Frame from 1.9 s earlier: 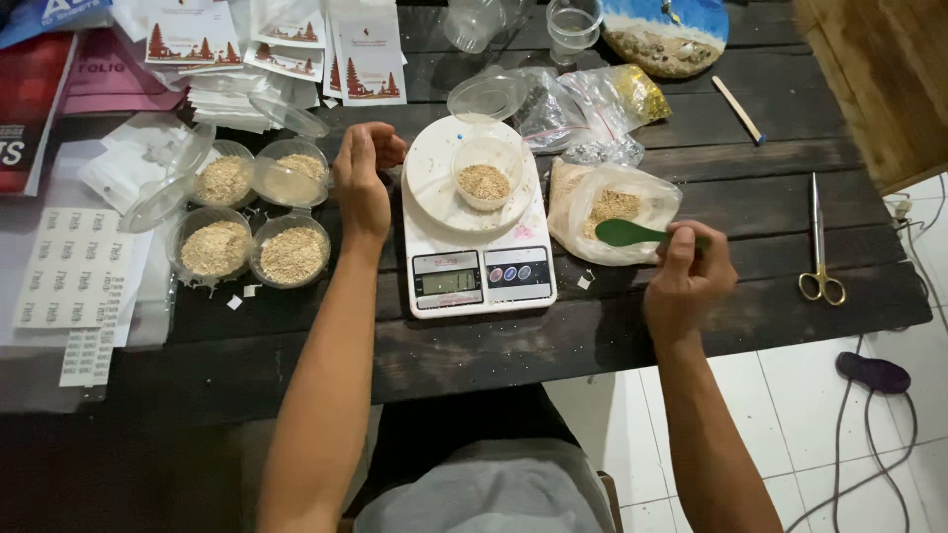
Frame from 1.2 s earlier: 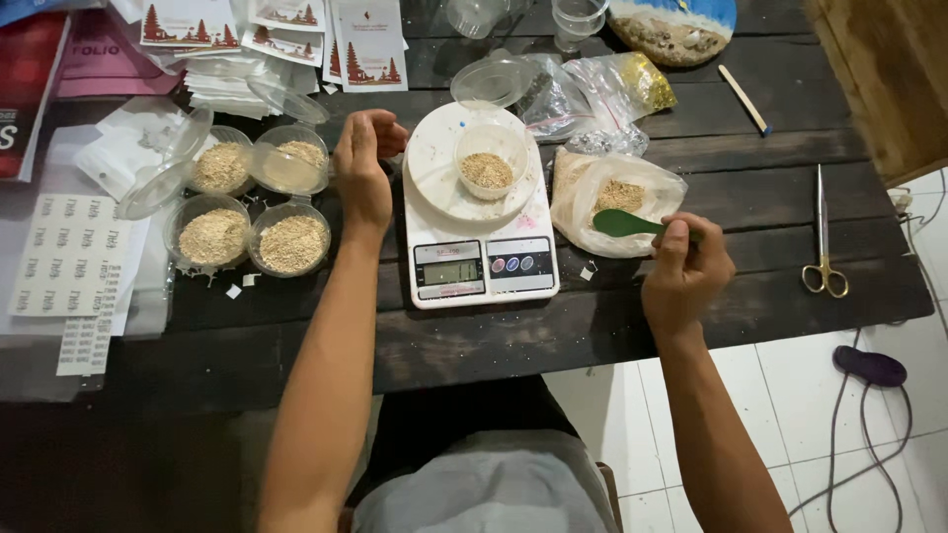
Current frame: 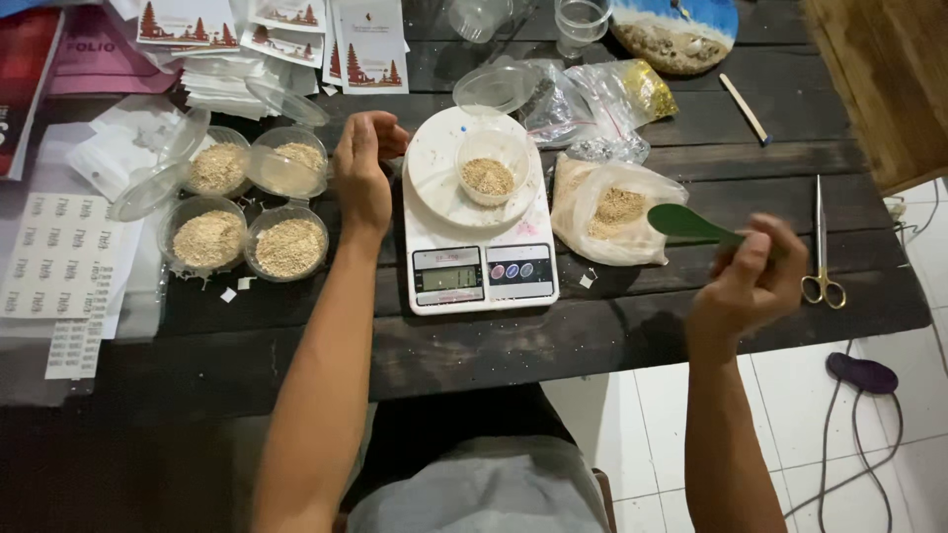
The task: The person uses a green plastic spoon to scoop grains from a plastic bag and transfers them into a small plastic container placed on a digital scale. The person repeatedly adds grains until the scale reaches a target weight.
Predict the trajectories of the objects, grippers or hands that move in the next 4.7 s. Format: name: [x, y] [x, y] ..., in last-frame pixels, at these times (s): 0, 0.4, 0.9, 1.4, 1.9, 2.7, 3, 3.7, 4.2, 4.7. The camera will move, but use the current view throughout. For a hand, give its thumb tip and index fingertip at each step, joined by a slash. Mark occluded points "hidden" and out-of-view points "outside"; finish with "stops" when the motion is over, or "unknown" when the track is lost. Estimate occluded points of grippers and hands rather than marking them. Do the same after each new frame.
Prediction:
green plastic spoon: [692, 227] [676, 232] [650, 216] [640, 216] [658, 194] [632, 154] [656, 202] [659, 196] [544, 147] [655, 197]
right hand: [760, 239]/[750, 226] [737, 241]/[742, 218] [700, 218]/[685, 213] [675, 207]/[661, 209] [713, 186]/[695, 193] [691, 149]/[674, 145] [706, 189]/[691, 193] [713, 188]/[696, 195] [594, 131]/[579, 134] [727, 187]/[699, 190]

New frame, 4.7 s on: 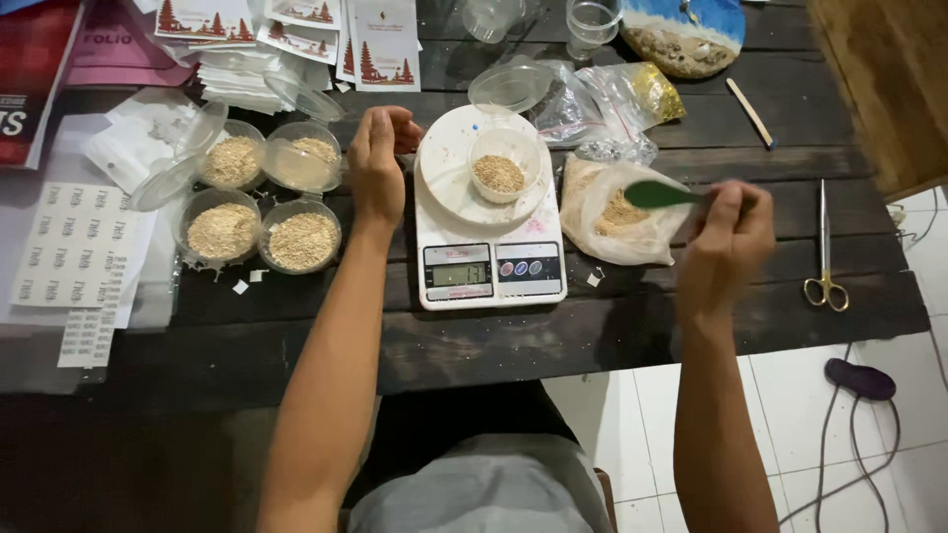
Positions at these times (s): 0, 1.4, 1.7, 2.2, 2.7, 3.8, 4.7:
green plastic spoon: [665, 195] [645, 215] [666, 208] [609, 157] [594, 141] [652, 209] [644, 154]
right hand: [738, 186]/[708, 189] [698, 199]/[675, 206] [723, 196]/[701, 202] [672, 141]/[651, 147] [651, 131]/[630, 133] [699, 193]/[684, 203] [706, 137]/[686, 149]

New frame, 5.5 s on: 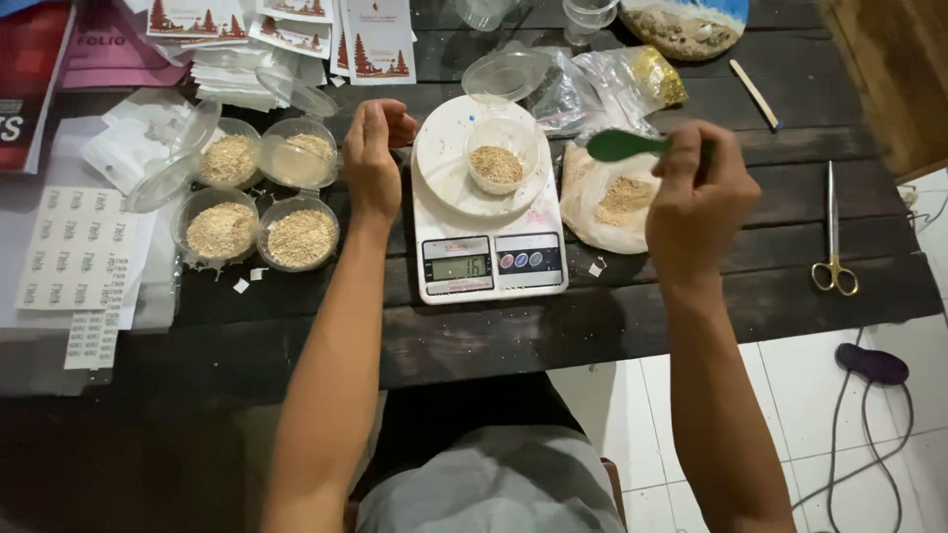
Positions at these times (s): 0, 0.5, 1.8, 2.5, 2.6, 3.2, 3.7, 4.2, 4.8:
green plastic spoon: [630, 145] [650, 203] [665, 165] [578, 118] [592, 122] [648, 198] [659, 192] [631, 140] [601, 109]
right hand: [689, 129]/[671, 130] [694, 206]/[684, 202] [724, 153]/[704, 164] [627, 102]/[619, 106] [644, 105]/[635, 111] [691, 185]/[681, 194] [712, 173]/[695, 188] [695, 111]/[674, 129] [658, 82]/[645, 95]

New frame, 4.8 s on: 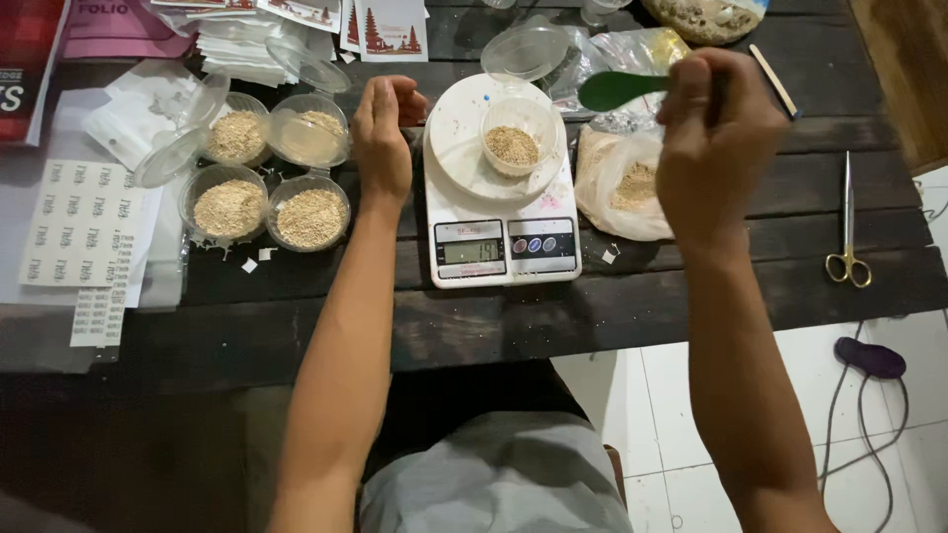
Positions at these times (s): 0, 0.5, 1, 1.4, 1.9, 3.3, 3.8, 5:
green plastic spoon: [627, 87] [685, 169] [660, 176] [667, 172] [693, 154] [658, 187] [650, 190] [570, 104]
right hand: [689, 59]/[673, 73] [751, 148]/[728, 160] [702, 158]/[689, 169] [712, 159]/[695, 166] [755, 136]/[735, 149] [713, 178]/[696, 186] [691, 182]/[674, 186] [606, 98]/[597, 101]

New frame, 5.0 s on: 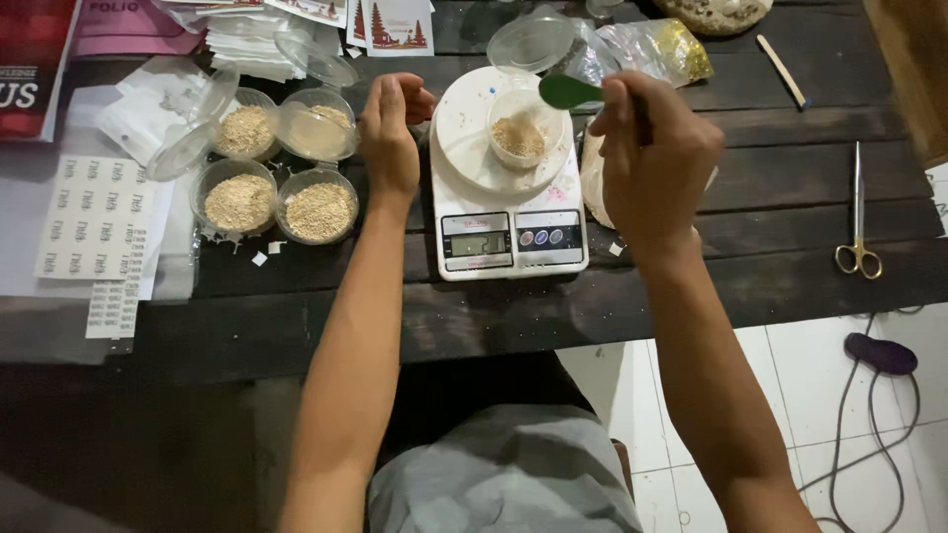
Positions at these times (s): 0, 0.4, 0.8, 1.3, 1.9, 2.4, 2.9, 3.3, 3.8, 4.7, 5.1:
green plastic spoon: [578, 92] [672, 116] [658, 177] [674, 172] [585, 94] [686, 164] [660, 175] [694, 161] [573, 93] [669, 154] [671, 160]
right hand: [614, 85]/[605, 88] [745, 106]/[718, 115] [710, 161]/[686, 176] [737, 153]/[713, 169] [632, 81]/[620, 85] [762, 144]/[735, 158] [717, 154]/[694, 169] [761, 140]/[735, 157] [611, 80]/[604, 83] [716, 136]/[699, 148] [728, 137]/[705, 156]

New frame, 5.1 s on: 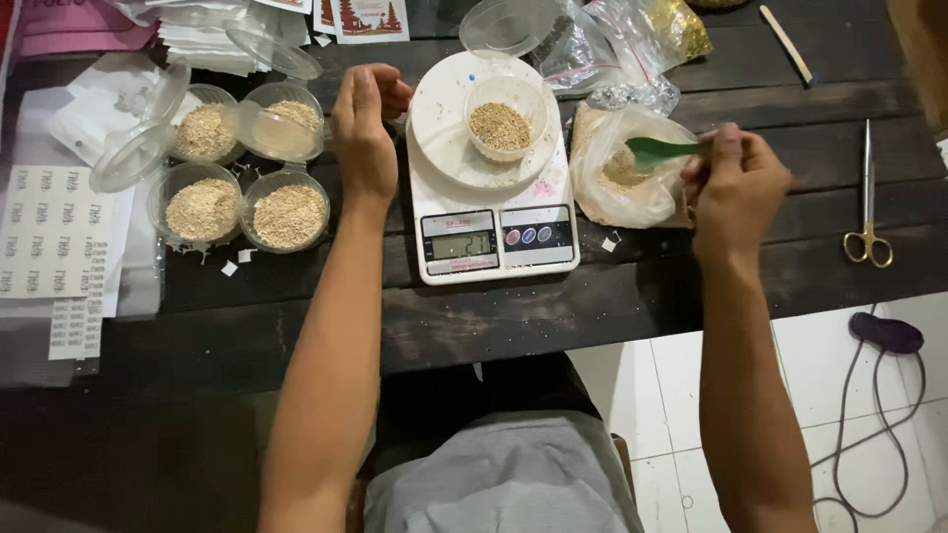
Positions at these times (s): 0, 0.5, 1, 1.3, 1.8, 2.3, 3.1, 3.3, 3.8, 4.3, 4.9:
green plastic spoon: [664, 150] [655, 97] [626, 92] [690, 149] [652, 152] [697, 132] [613, 53] [654, 106] [650, 162] [692, 149] [586, 68]
right hand: [726, 123]/[701, 144] [744, 62]/[709, 79] [696, 65]/[681, 75] [756, 117]/[731, 136] [698, 124]/[676, 142] [768, 99]/[742, 122] [697, 30]/[671, 39] [741, 73]/[711, 87] [704, 136]/[682, 154] [761, 121]/[735, 144] [652, 42]/[631, 56]

